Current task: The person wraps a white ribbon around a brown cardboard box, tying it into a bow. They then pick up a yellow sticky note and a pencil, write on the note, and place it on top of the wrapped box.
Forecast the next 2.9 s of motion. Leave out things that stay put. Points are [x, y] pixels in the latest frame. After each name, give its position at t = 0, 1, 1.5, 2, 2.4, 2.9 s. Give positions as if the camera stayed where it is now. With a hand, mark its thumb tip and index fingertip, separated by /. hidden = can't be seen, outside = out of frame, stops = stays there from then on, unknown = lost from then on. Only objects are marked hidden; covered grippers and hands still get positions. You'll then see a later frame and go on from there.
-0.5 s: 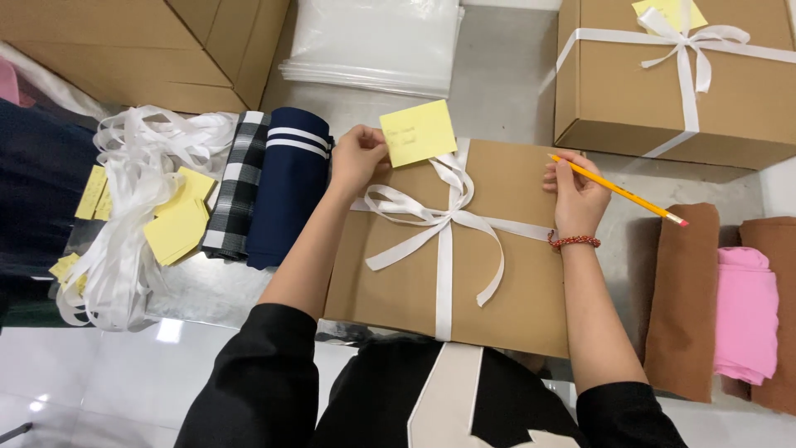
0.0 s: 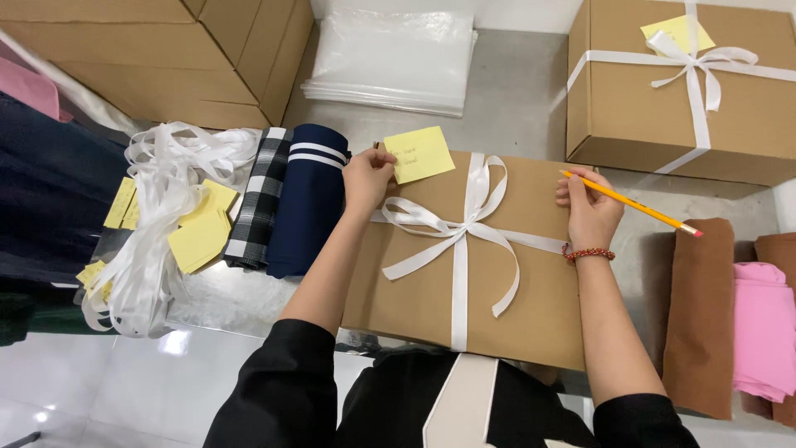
yellow sticky note with handwriting: [419, 154] [446, 192] [452, 193] [449, 195] [448, 193] [458, 188]
yellow pencil: [631, 203] [500, 203] [504, 204] [496, 208] [497, 205] [406, 192]
left hand: [391, 169]/[395, 162] [421, 205]/[427, 200] [431, 205]/[437, 199] [427, 207]/[432, 200] [418, 190]/[424, 182] [408, 202]/[403, 197]
right hand: [572, 176]/[569, 170] [484, 166]/[477, 168] [496, 170]/[487, 170] [486, 175]/[481, 177] [487, 173]/[480, 178] [416, 201]/[388, 157]

